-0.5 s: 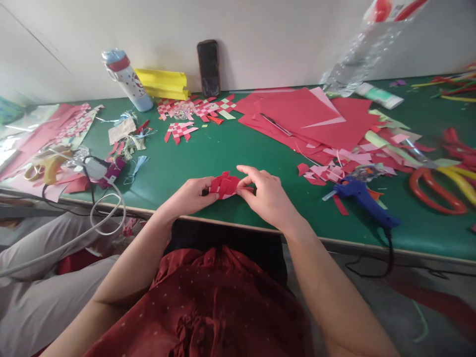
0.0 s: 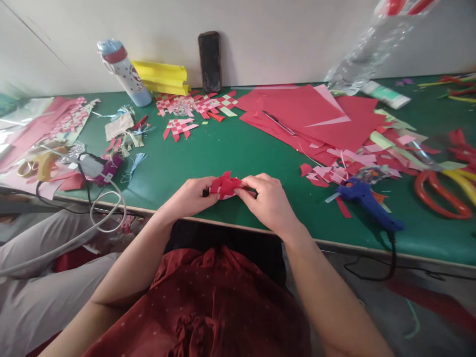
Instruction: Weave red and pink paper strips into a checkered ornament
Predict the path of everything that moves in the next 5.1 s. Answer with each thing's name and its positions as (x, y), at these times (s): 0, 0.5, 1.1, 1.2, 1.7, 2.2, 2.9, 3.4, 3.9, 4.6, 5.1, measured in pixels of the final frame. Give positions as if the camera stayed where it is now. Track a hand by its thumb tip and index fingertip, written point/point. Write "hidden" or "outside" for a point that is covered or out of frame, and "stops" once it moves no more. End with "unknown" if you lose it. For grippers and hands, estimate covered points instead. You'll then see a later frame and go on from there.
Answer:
red and pink woven paper strips: (226, 185) (225, 186) (227, 187) (227, 187) (228, 196) (230, 197) (230, 196) (227, 194) (230, 195) (231, 203) (230, 198)
left hand: (221, 194)/(226, 190) (223, 191)/(227, 191) (222, 192)/(223, 196) (223, 193)/(222, 197) (224, 206)/(227, 202) (223, 202)/(226, 202) (222, 200)/(225, 202) (226, 200)/(225, 202) (225, 199)/(226, 201) (223, 212)/(226, 206) (224, 202)/(228, 202)
right hand: (237, 189)/(236, 191) (239, 190)/(236, 190) (238, 190)/(236, 185) (237, 190)/(234, 184) (245, 205)/(239, 202) (238, 220)/(239, 211) (247, 212)/(239, 205) (240, 195)/(235, 192) (246, 209)/(237, 207) (244, 213)/(236, 210) (245, 212)/(240, 208)

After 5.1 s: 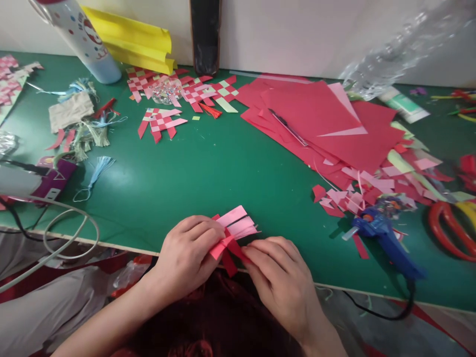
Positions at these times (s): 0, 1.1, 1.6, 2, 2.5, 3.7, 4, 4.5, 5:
right hand: (249, 257)/(242, 250) (253, 254)/(244, 248) (252, 259)/(243, 256) (245, 270)/(239, 258) (250, 262)/(238, 248) (248, 271)/(235, 266) (242, 269)/(229, 254) (255, 252)/(242, 245) (254, 244)/(246, 240)

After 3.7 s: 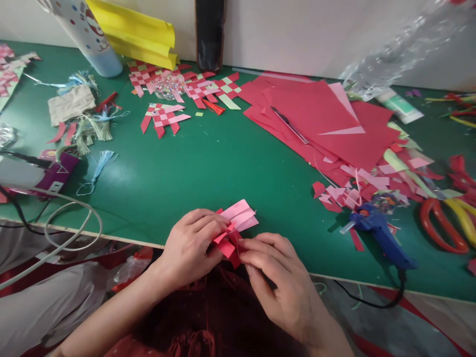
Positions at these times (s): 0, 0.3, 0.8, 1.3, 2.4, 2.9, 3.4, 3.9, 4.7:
left hand: (223, 235)/(230, 233) (222, 233)/(229, 234) (218, 233)/(230, 233) (216, 234)/(229, 232) (216, 235)/(229, 234) (225, 239)/(229, 235) (225, 231)/(228, 231) (227, 229)/(225, 230) (225, 226)/(221, 229)
right hand: (251, 262)/(239, 257) (246, 261)/(233, 246) (258, 244)/(247, 237) (257, 236)/(249, 233) (256, 234)/(252, 237) (250, 238)/(243, 237) (249, 259)/(246, 247) (250, 245)/(243, 240) (253, 239)/(248, 234)

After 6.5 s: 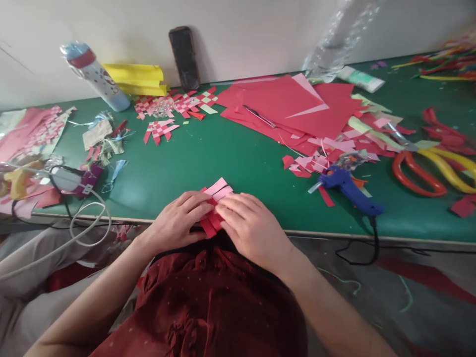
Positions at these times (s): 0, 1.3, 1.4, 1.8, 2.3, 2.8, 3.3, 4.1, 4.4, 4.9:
red and pink woven paper strips: (214, 203) (210, 207) (211, 206) (211, 192) stops
left hand: (210, 232)/(215, 208) (197, 248)/(212, 218) (198, 248)/(212, 217) (208, 238)/(221, 217) (210, 229)/(225, 214) (211, 231)/(226, 219) (215, 237)/(228, 221) (218, 239)/(230, 222) (220, 244)/(230, 222) (214, 241)/(225, 223)
right hand: (225, 219)/(216, 209) (216, 203)/(211, 189) (217, 202)/(214, 188) (220, 195)/(217, 180) (213, 189)/(212, 175) (220, 187)/(214, 180) (222, 189)/(216, 182) (218, 191)/(215, 180) (222, 191)/(217, 181) (224, 188)/(218, 178)

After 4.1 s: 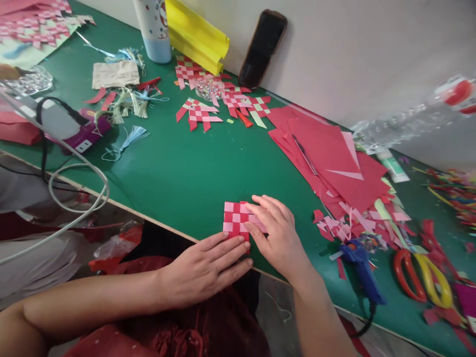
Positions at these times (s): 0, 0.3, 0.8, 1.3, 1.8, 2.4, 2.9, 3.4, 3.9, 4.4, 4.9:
red and pink woven paper strips: (237, 219) (238, 220) (238, 219) (236, 217) (233, 215) (238, 219) (247, 230) (252, 227) (247, 228) (249, 225) (259, 194)
left hand: (230, 275)/(252, 263) (234, 285)/(253, 264) (227, 277)/(248, 264) (218, 276)/(236, 260) (220, 280)/(237, 262) (221, 211)/(223, 204) (233, 240)/(240, 228) (243, 247)/(248, 248) (230, 240)/(237, 220) (237, 226)/(227, 191) (259, 200)/(254, 184)
right hand: (248, 222)/(246, 206) (252, 222)/(248, 208) (258, 223)/(254, 208) (237, 229)/(231, 228) (235, 225)/(230, 225) (228, 259)/(231, 241) (254, 260)/(248, 252) (258, 259)/(253, 259) (257, 260)/(253, 259) (262, 256)/(261, 255) (291, 225)/(285, 201)

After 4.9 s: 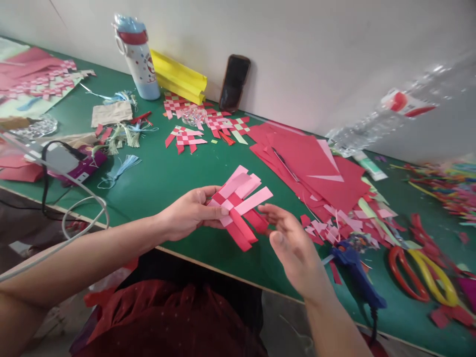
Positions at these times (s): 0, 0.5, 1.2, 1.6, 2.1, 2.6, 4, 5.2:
red and pink woven paper strips: (237, 205) (233, 195) (234, 194) (234, 190) (228, 194) (236, 185) (242, 206) (241, 206)
left hand: (235, 210)/(235, 196) (238, 174)/(238, 184) (240, 194)/(240, 187) (238, 192)/(235, 186) (240, 184)/(231, 187) (232, 171)/(230, 183) (239, 193)/(239, 192) (238, 188)/(238, 199)
right hand: (267, 231)/(263, 209) (240, 193)/(233, 192) (247, 189)/(245, 203) (241, 197)/(239, 189) (241, 192)/(241, 198) (249, 186)/(250, 192) stops

